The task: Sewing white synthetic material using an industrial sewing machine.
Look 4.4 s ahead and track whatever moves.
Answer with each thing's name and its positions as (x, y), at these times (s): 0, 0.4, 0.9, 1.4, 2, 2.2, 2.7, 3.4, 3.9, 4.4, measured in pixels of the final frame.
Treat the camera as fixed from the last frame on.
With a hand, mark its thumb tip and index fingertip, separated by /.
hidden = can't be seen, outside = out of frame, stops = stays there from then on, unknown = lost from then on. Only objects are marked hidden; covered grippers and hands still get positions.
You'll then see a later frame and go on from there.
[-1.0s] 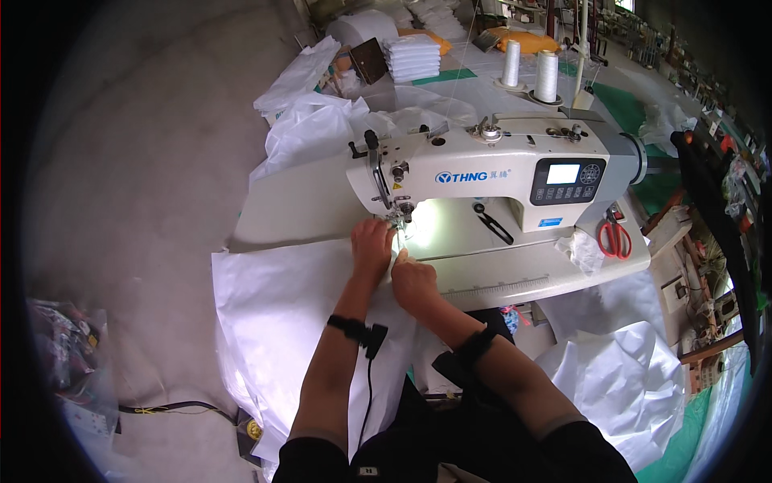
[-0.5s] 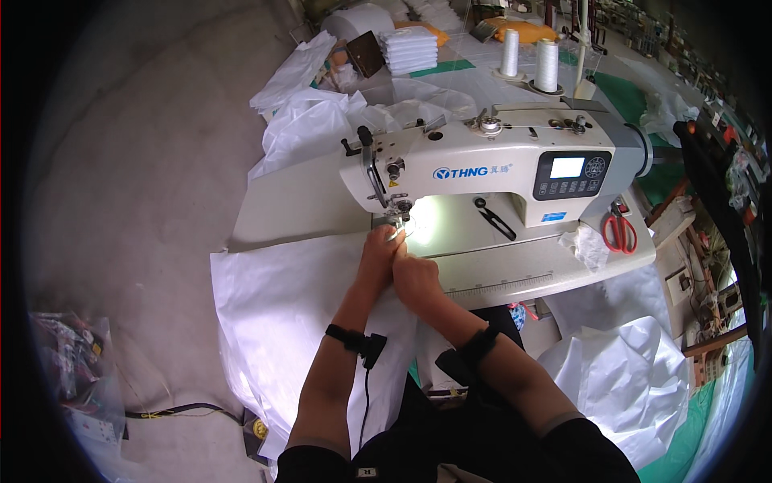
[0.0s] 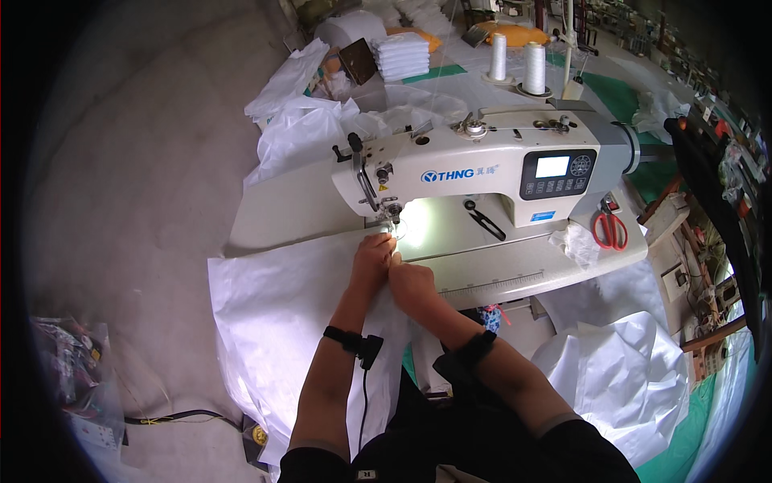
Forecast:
flat white synthetic sheet: (291, 331) (291, 350) (286, 377) (269, 368) (218, 332) (242, 288) (309, 226) hidden hidden hidden
left hand: (394, 250)/(394, 242) (401, 259)/(395, 246) (396, 256)/(394, 248) (399, 256)/(395, 248) (403, 260)/(396, 246) (401, 263)/(395, 247) (393, 274)/(388, 258) (397, 279)/(397, 280) (532, 335)/(526, 322) (578, 346)/(571, 320)
right hand: (399, 277)/(402, 265) (411, 285)/(414, 284) (428, 258)/(431, 259) (426, 255)/(432, 257) (420, 268)/(429, 259) (418, 271)/(426, 258) (413, 282)/(415, 266) (556, 342)/(552, 335) (631, 448)/(640, 458) outside

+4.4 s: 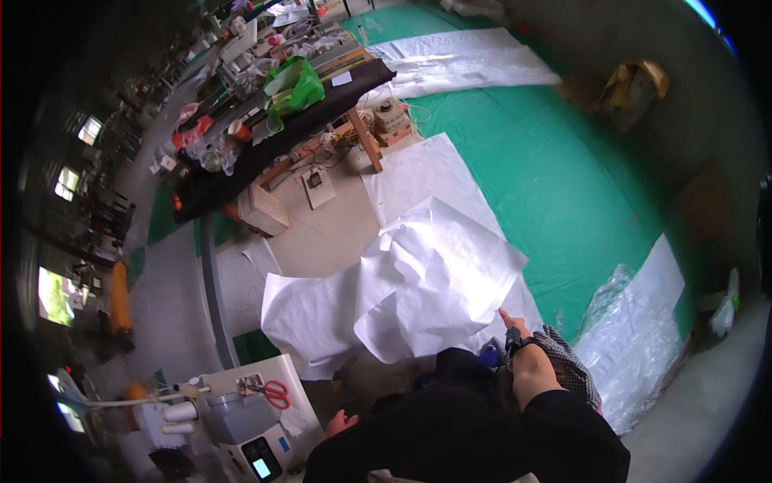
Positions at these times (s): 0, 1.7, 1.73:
crumpled white synthetic sheet: (410, 287) (386, 294) (385, 293)
left hand: (358, 416)/(343, 410) (386, 267)/(383, 286) (389, 268)/(384, 286)
right hand: (497, 311)/(520, 324) (574, 44)/(565, 44) (569, 38)/(560, 39)

